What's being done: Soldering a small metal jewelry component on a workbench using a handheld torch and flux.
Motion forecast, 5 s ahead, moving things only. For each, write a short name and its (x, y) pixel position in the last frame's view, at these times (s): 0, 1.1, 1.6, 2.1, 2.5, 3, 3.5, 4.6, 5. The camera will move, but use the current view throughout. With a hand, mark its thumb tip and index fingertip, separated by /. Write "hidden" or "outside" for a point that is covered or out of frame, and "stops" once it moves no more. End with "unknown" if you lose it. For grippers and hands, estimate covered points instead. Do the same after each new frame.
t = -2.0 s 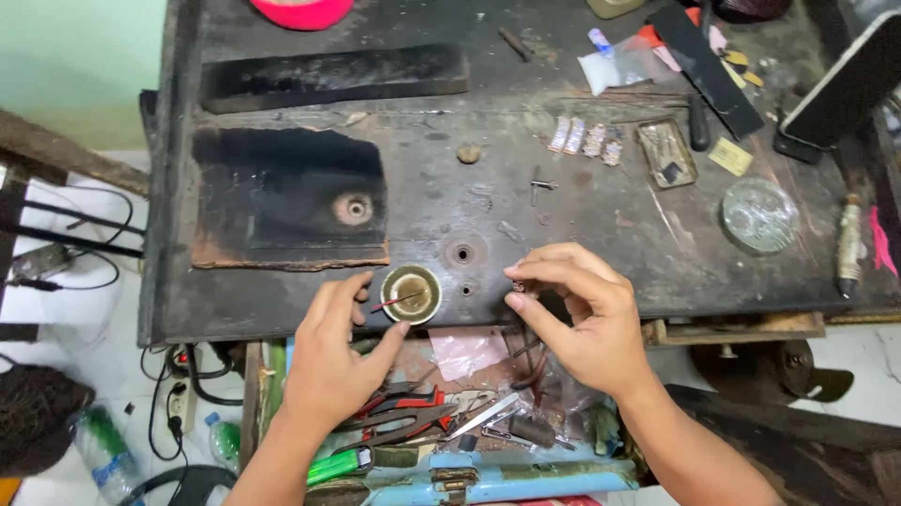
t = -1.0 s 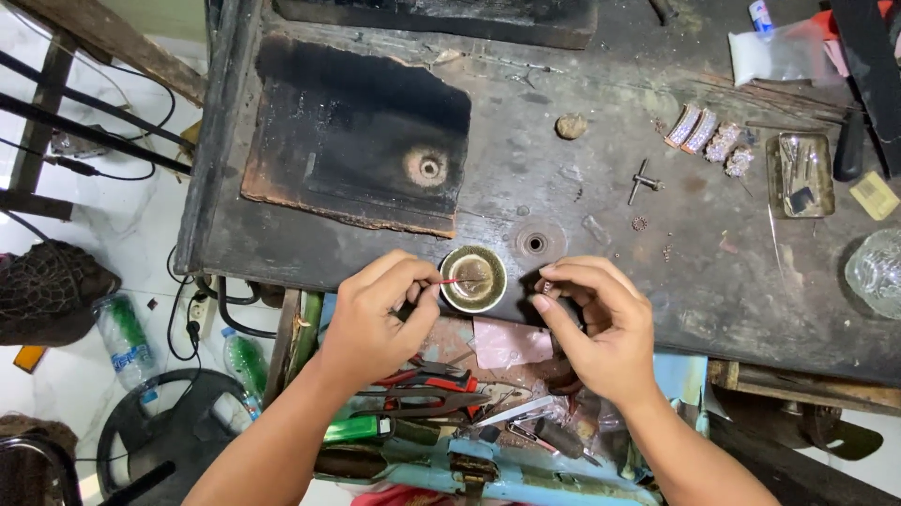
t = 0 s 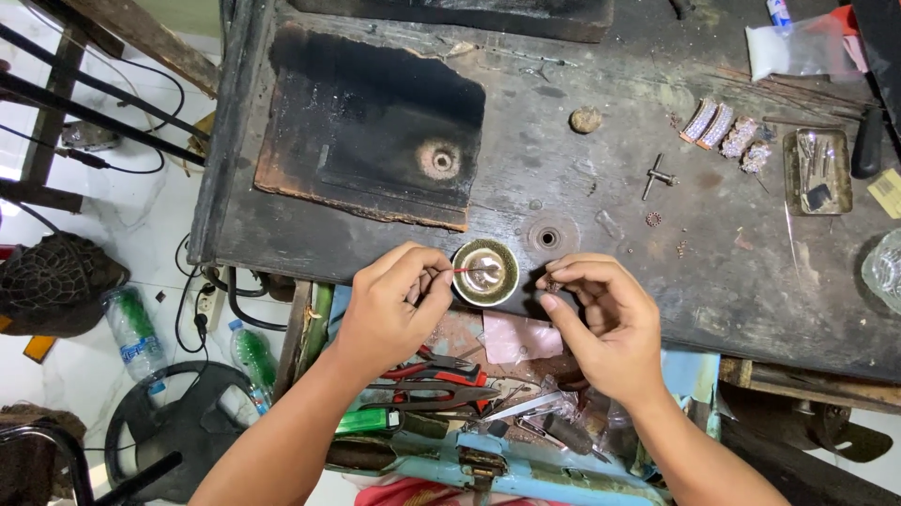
thin red-handled flux brush: (465, 270) (488, 299) (492, 300) (491, 300) (491, 300) (490, 300) (465, 273) (486, 297) (485, 296)
small round copper-colored jewelry piece: (553, 287) (535, 291) (533, 293) stops
left hand: (443, 270)/(450, 271) (466, 298)/(468, 301) (474, 301)/(476, 304) (473, 300)/(475, 303) (473, 300)/(475, 303) (473, 300)/(475, 303) (442, 275)/(446, 280) (465, 296)/(470, 300) (468, 297)/(472, 300)
right hand: (546, 296)/(556, 277) (530, 304)/(544, 280) (530, 307)/(543, 283) (529, 307)/(543, 283) (527, 308)/(539, 281) (527, 309)/(538, 282) (530, 302)/(540, 281) (525, 307)/(532, 284) (525, 307)/(530, 284)

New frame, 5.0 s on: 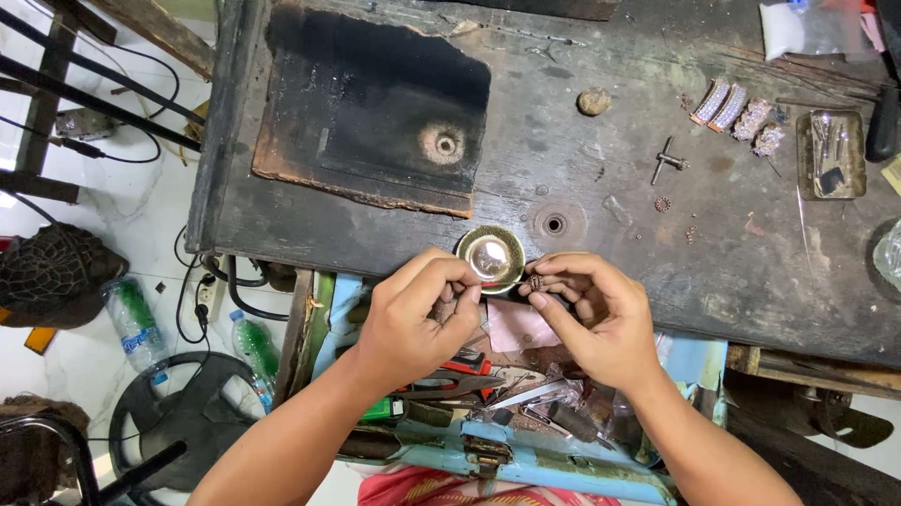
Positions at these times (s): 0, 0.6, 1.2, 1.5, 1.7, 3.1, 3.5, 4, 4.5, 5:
thin red-handled flux brush: (491, 284) (468, 262) (470, 265) (474, 269) (483, 282) (491, 285) (492, 285) (471, 265) (473, 268) (479, 280)
left hand: (473, 285)/(478, 288) (441, 263)/(449, 269) (443, 267)/(450, 273) (448, 269)/(455, 277) (455, 280)/(461, 291) (471, 287)/(476, 291) (473, 286)/(478, 290) (446, 269)/(452, 272) (449, 271)/(455, 274) (456, 279)/(461, 287)

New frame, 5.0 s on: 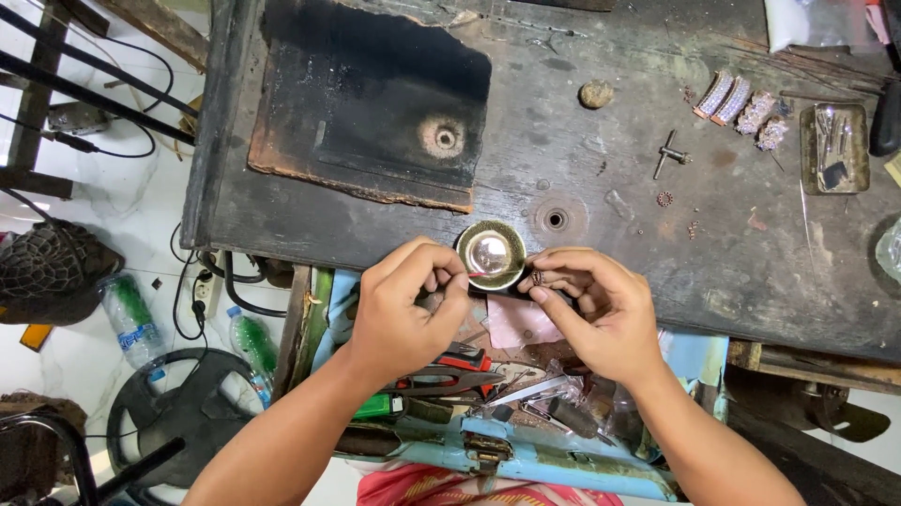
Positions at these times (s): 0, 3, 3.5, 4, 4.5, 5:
thin red-handled flux brush: (480, 275) (463, 254) (463, 254) (463, 254) (466, 259) (475, 265)

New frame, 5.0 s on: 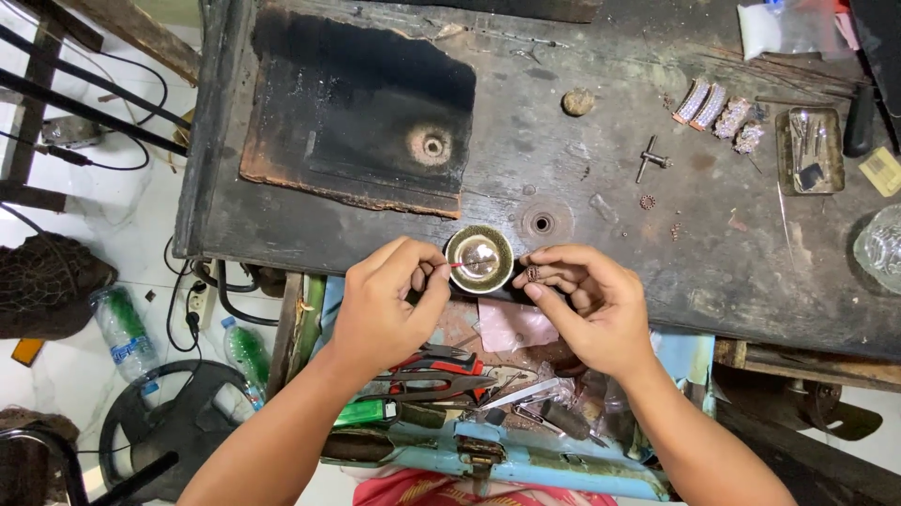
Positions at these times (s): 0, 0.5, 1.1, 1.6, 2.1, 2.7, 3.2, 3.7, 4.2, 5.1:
thin red-handled flux brush: (460, 264) (464, 265) (465, 272) (485, 283) (486, 283) (461, 269) (466, 270) (466, 272) (483, 288) (485, 288)
left hand: (438, 266)/(446, 271) (442, 268)/(445, 275) (442, 270)/(444, 284) (464, 286)/(468, 294) (467, 286)/(471, 291) (444, 271)/(446, 281) (447, 272)/(446, 285) (447, 272)/(447, 285) (464, 287)/(467, 296) (466, 284)/(470, 292)

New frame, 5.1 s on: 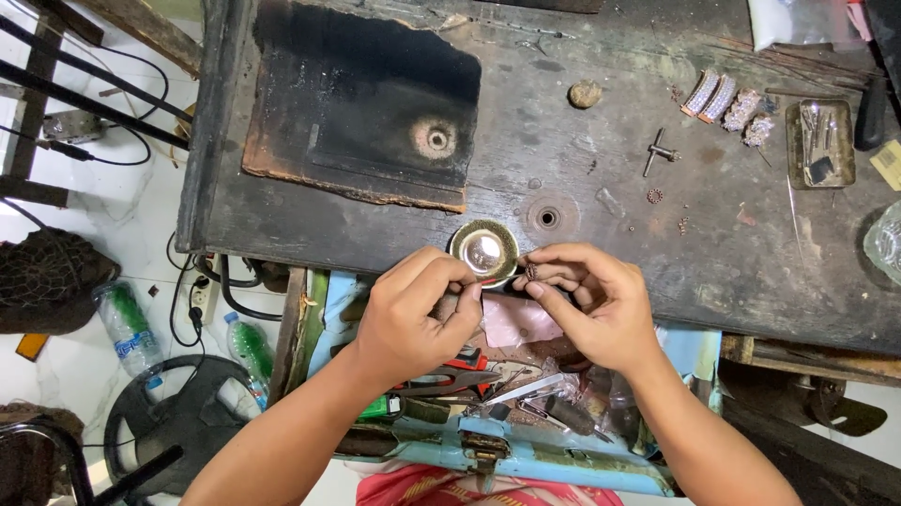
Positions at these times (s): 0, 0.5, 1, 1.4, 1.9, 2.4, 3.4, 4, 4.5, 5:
thin red-handled flux brush: (490, 282) (468, 266) (470, 268) (487, 283) (490, 282) (487, 281) (454, 265) stops
small round copper-colored jewelry piece: (531, 271) (530, 272) (530, 272) (529, 272) (530, 273) (530, 274) (427, 130) (429, 131) (429, 130) (446, 267)
left hand: (471, 279)/(475, 287) (450, 267)/(448, 283) (453, 268)/(451, 281) (467, 281)/(470, 294) (471, 281)/(475, 287) (468, 280)/(472, 285) (382, 233)/(369, 214) (379, 226)/(363, 204) (381, 223)/(363, 201) (423, 273)/(439, 229)
right hand: (529, 286)/(533, 256) (528, 287)/(531, 257) (527, 286)/(531, 257) (526, 286)/(530, 258) (527, 287)/(530, 258) (530, 285)/(531, 258) (439, 139)/(429, 129) (450, 144)/(424, 106) (442, 144)/(411, 105) (452, 282)/(445, 219)

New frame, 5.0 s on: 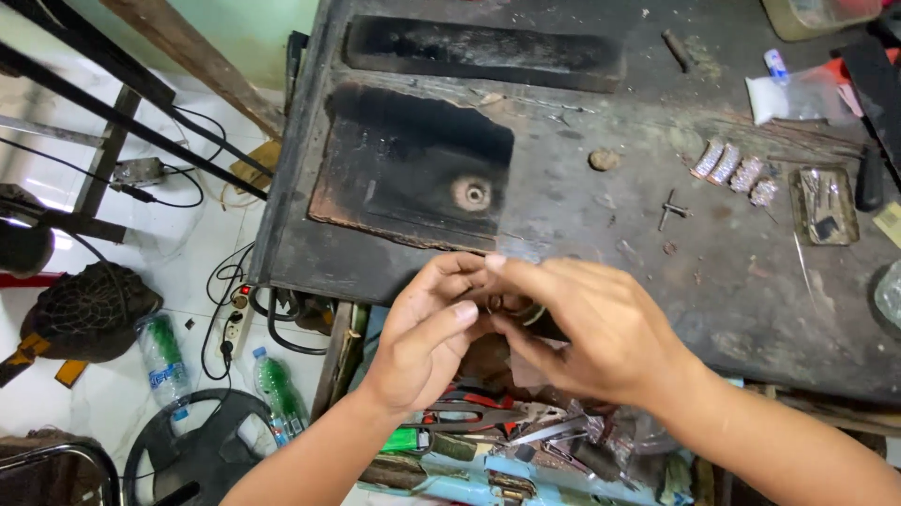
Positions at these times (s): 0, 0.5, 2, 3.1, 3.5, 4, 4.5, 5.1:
small round copper-colored jewelry piece: (494, 302) (528, 343) (513, 367) hidden hidden (476, 196) stops
left hand: (471, 308)/(483, 271) (520, 348)/(530, 305) (503, 373)/(546, 309) (478, 250)/(507, 187) (461, 198)/(516, 159) (452, 293)/(465, 253) (489, 440)/(495, 422) (550, 477)/(550, 455)
right hand: (496, 315)/(497, 262) (544, 368)/(552, 311) (625, 405)/(667, 333) (617, 402)/(652, 332) (612, 402)/(643, 332) (617, 394)/(639, 347) (575, 433)/(567, 408) (594, 449)/(578, 430)

